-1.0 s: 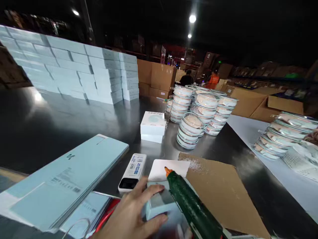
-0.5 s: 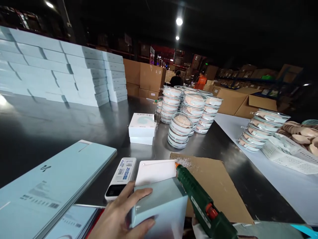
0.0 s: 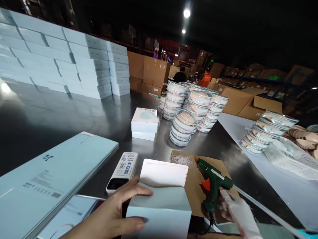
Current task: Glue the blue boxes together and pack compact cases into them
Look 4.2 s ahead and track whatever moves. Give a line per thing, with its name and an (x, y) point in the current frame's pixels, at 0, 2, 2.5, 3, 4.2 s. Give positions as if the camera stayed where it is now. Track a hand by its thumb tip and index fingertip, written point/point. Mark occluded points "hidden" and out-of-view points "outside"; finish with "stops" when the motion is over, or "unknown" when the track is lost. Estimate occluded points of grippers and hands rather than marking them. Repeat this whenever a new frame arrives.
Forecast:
green hot glue gun: (215, 183) (215, 174) (215, 174) (215, 174) (223, 181)
light blue carton: (160, 206) (177, 147) (182, 155) (169, 180) (157, 178)
clear round compact case: (185, 121) hidden hidden (211, 153) hidden
left hand: (138, 224)/(145, 194) (165, 129)/(172, 135) (171, 139)/(172, 139) (156, 186)/(161, 156) (145, 180)/(150, 161)

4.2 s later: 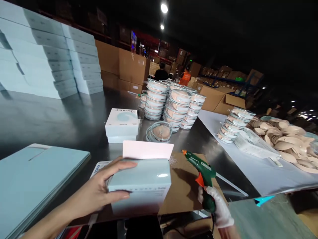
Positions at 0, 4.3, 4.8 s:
green hot glue gun: (204, 173) (192, 180) (192, 180)
light blue carton: (141, 183) (101, 98) (101, 98)
light blue carton: (32, 183) hidden (98, 186)
right hand: (204, 181)/(201, 184) (121, 135)/(127, 123) unknown

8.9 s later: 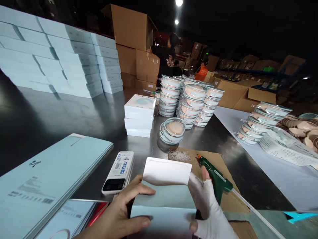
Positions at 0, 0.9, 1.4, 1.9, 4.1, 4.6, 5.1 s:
green hot glue gun: (218, 181) (218, 181) (218, 181) (218, 181) hidden hidden (213, 176)
light blue carton: (164, 202) (144, 178) (133, 166) (171, 176) (175, 169) (170, 173) (163, 177)
left hand: (148, 220)/(150, 195) (141, 178)/(131, 152) (115, 159)/(124, 161) (153, 187)/(155, 156) (168, 185)/(172, 159) (160, 181)/(159, 158) (144, 198)/(154, 169)

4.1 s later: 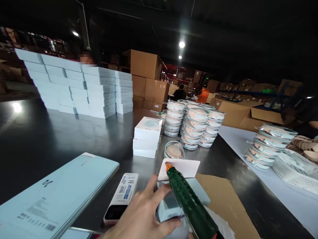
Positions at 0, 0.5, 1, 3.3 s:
light blue carton: (179, 196) (174, 201) (168, 206) (150, 121)
light blue carton: (50, 196) (50, 196) (50, 196) (118, 209)
left hand: (172, 216)/(176, 185) (163, 211)/(163, 183) (147, 232)/(158, 196) (119, 187)/(122, 163)

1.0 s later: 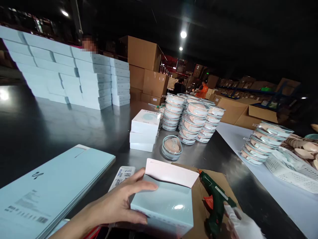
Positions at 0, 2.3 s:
light blue carton: (165, 199) (148, 113)
light blue carton: (42, 187) (113, 204)
left hand: (143, 225)/(155, 189) (114, 183)/(117, 157)
right hand: (223, 198)/(221, 205) (158, 212)/(154, 202)

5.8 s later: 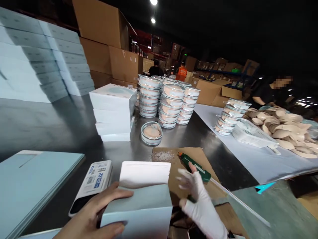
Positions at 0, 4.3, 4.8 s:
green hot glue gun: (196, 169) hidden (182, 167)
light blue carton: (139, 206) (140, 173) (138, 174)
left hand: (121, 220)/(126, 194) (137, 176)/(141, 157) (129, 178)/(131, 159)

